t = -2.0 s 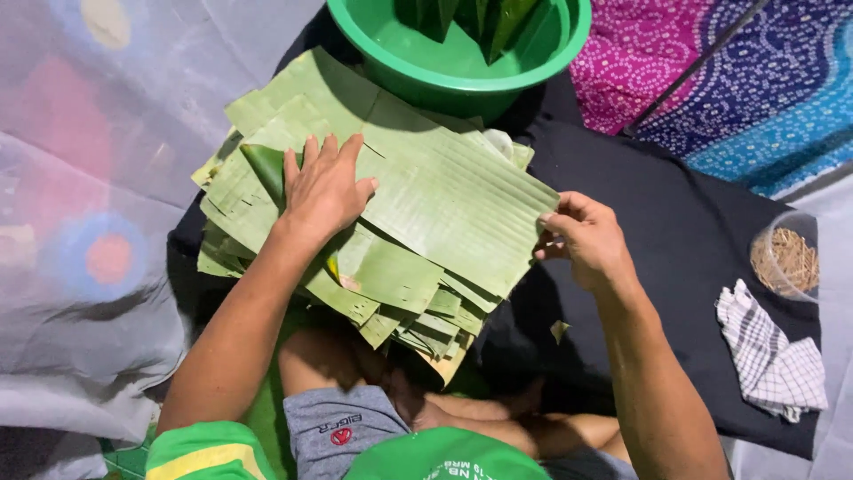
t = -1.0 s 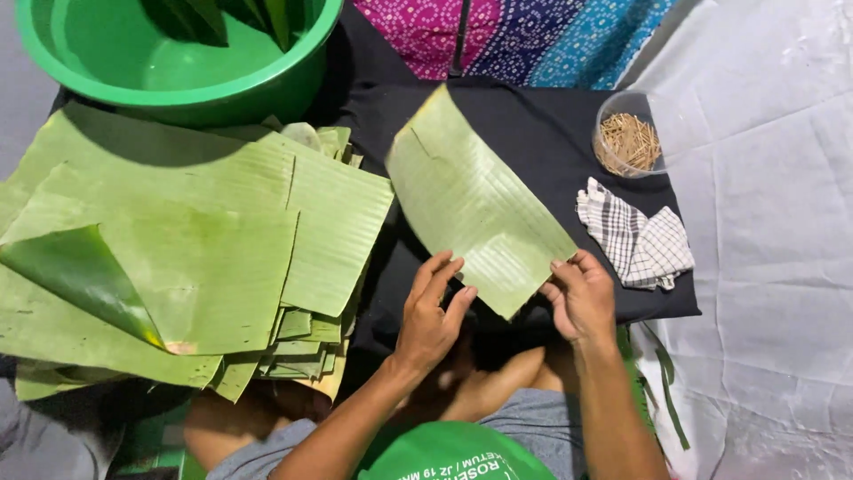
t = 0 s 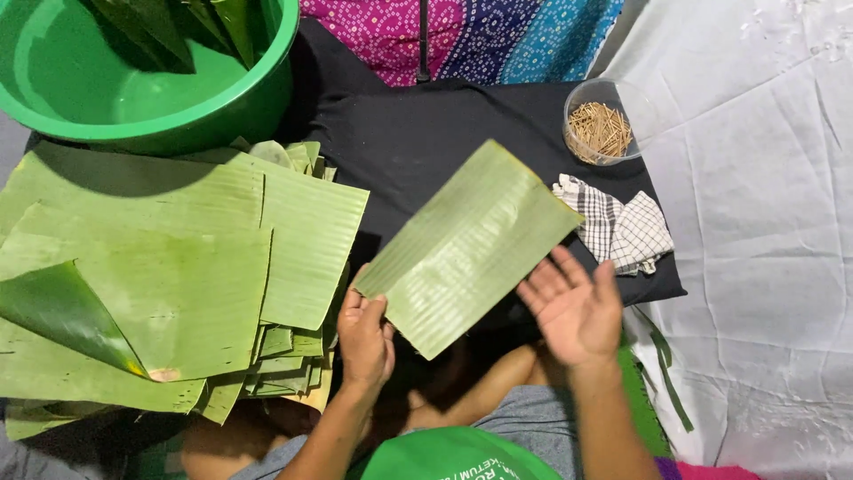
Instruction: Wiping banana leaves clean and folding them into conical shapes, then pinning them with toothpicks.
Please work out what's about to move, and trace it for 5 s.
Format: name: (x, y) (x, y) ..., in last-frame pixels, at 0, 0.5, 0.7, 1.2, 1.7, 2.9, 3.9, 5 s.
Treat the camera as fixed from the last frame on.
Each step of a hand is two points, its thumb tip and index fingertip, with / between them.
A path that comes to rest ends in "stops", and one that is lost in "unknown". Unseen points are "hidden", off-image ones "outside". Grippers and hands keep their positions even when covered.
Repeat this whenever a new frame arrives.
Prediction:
rectangular banana leaf piece: (467, 248) (500, 258) (497, 264) (482, 235) (484, 235) (482, 232) (523, 231) (486, 236)
white checkered cloth: (617, 227) (617, 227) (617, 227) (613, 207) (562, 196) (575, 204) (667, 206) (570, 198)
left hand: (381, 299)/(362, 270) (392, 261)/(383, 219) (411, 237)/(394, 198) (394, 231)/(381, 209) (400, 233)/(395, 212) (403, 237)/(398, 216) (426, 267)/(445, 253) (412, 279)/(407, 252)
right hand: (616, 258)/(557, 250) (668, 243)/(603, 232) (575, 252)/(570, 237) (589, 221)/(599, 196) (581, 211)/(581, 191) (554, 207)/(564, 185) (679, 206)/(685, 191) (554, 205)/(557, 199)

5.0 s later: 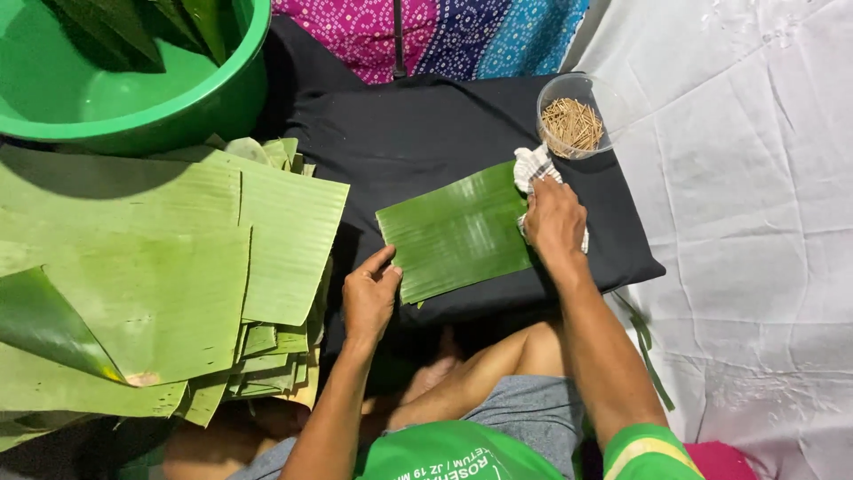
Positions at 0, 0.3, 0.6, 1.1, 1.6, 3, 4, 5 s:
rectangular banana leaf piece: (467, 231) (483, 224) (473, 228) (470, 233) (487, 233) (464, 225) (465, 228) (469, 221)
white checkered cloth: (546, 191) (421, 230) (471, 191) (541, 183) (577, 187) (534, 189) (524, 201) (583, 203)
left hand: (396, 277)/(389, 251) (398, 277)/(390, 251) (396, 277)/(389, 249) (390, 281)/(398, 248) (410, 260)/(412, 256) (392, 250)/(387, 234) stops
right hand: (531, 198)/(535, 192) (406, 240)/(404, 227) (459, 207)/(462, 186) (526, 193)/(531, 173) (596, 187)/(592, 166) (514, 202)/(521, 180) (505, 214)/(514, 192) (582, 210)/(584, 196)

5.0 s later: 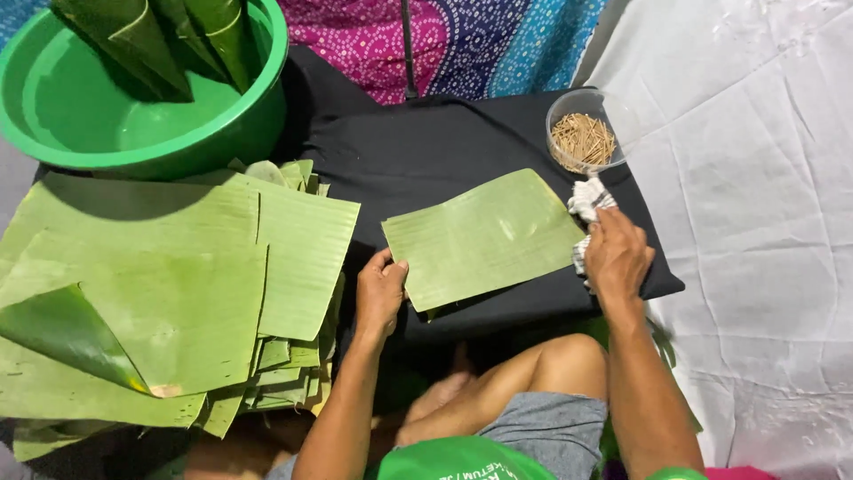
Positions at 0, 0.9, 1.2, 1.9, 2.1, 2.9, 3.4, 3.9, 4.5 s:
rectangular banana leaf piece: (480, 240) (486, 243) (487, 254) (484, 258) (486, 258) (487, 261) (469, 262) (470, 267) (478, 269)
white checkered cloth: (590, 224) (619, 251) stops
left hand: (402, 267)/(397, 251) (387, 248)/(387, 230) (426, 250)/(426, 226) (462, 223)/(465, 211) (460, 217)/(461, 210) (472, 223)/(461, 205) (459, 227)/(473, 225) (453, 231)/(468, 229) (439, 233)/(456, 222)
right hand: (594, 229)/(595, 215) (560, 237)/(568, 210) (552, 245)/(555, 227) (556, 266)/(525, 251) (545, 272)/(526, 258) (531, 279)/(539, 240) (502, 306)/(489, 270) (536, 327)/(501, 294) (531, 283)/(523, 278)

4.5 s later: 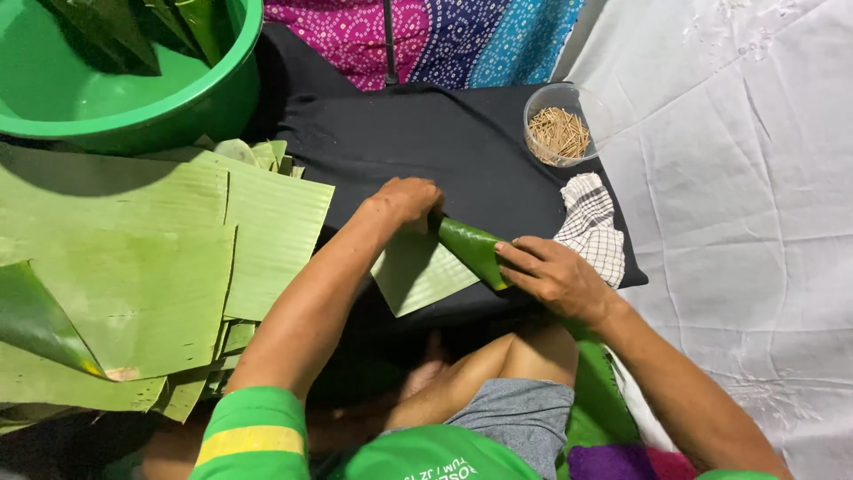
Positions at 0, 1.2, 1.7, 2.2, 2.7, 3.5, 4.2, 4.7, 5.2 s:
rectangular banana leaf piece: (456, 256) (508, 197) (486, 220) (424, 187) (417, 195) (429, 228) stops
left hand: (418, 219)/(435, 209) (460, 256)/(470, 213) (450, 231)/(484, 250) (454, 219)/(419, 208) (441, 226)/(462, 230) (440, 218)/(430, 216) (435, 252)/(425, 230) (433, 246)/(429, 233) (424, 262)/(424, 219)
right hand: (507, 270)/(499, 264) (514, 223)/(512, 212) (487, 243)/(498, 239) (471, 266)/(466, 241) (450, 273)/(460, 235) (489, 261)/(470, 222) (488, 250)/(464, 222) (474, 246)/(461, 218) (465, 244)/(465, 217)

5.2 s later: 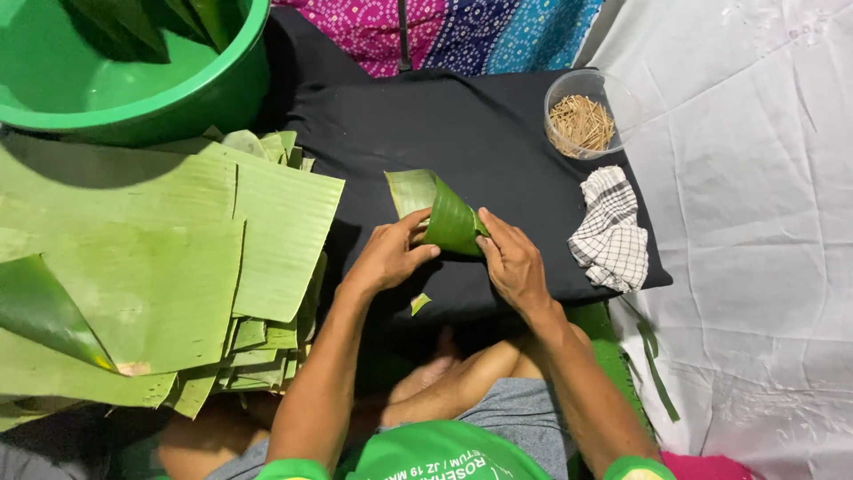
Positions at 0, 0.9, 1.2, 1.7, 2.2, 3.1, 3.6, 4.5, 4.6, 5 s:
rectangular banana leaf piece: (446, 219) (442, 224) (436, 228) (434, 232) (440, 226) (447, 230) (451, 228) (453, 230) (455, 230) (466, 230)
left hand: (436, 255)/(437, 212) (445, 248)/(433, 180) (438, 233)/(418, 175) (460, 244)/(433, 178) (442, 232)/(409, 166) (461, 247)/(434, 178) (470, 255)/(439, 176) (467, 244)/(432, 177) (469, 242)/(435, 175) (479, 242)/(447, 178)
right hand: (479, 238)/(479, 210) (478, 241)/(471, 217) (463, 245)/(461, 218) (458, 250)/(457, 224) (537, 231)/(520, 221) (501, 241)/(502, 229) (502, 244)/(507, 229) (504, 245)/(508, 230) (518, 239)/(519, 225) (601, 137)/(596, 132)

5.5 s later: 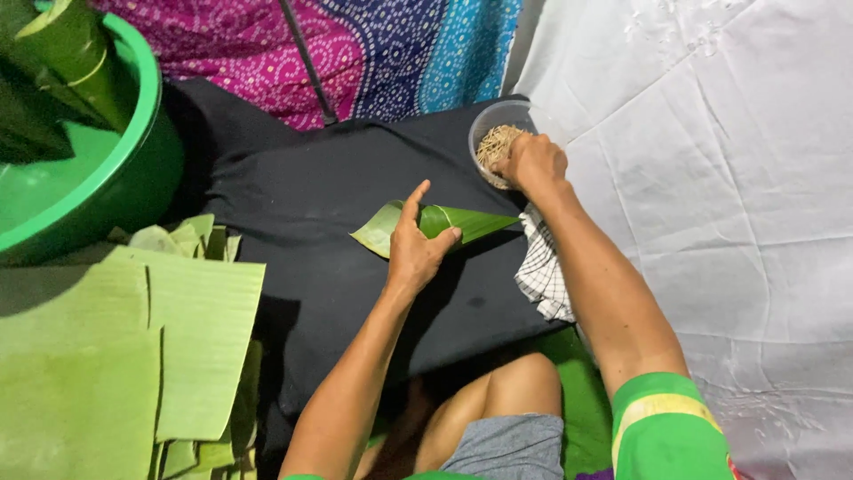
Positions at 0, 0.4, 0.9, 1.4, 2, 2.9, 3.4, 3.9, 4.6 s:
rectangular banana leaf piece: (437, 224) (444, 222) (443, 225) (440, 229) (432, 233) (408, 242) (392, 254) (390, 260) (397, 261)
wooden toothpick: hidden hidden hidden hidden hidden (443, 246) (429, 261) (427, 266) (422, 265)
left hand: (459, 235)/(427, 184) (465, 230)/(441, 185) (459, 231)/(428, 182) (462, 238)/(438, 188) (450, 241)/(427, 193) (428, 249)/(395, 207) (415, 261)/(385, 229) (419, 268)/(395, 242) (409, 257)/(376, 231)
right hand: (501, 165)/(514, 163) (501, 158)/(504, 160) (504, 153)/(504, 138) (497, 153)/(486, 146) (492, 154)/(484, 151) (451, 256)/(450, 249) (440, 275)/(433, 264) stops

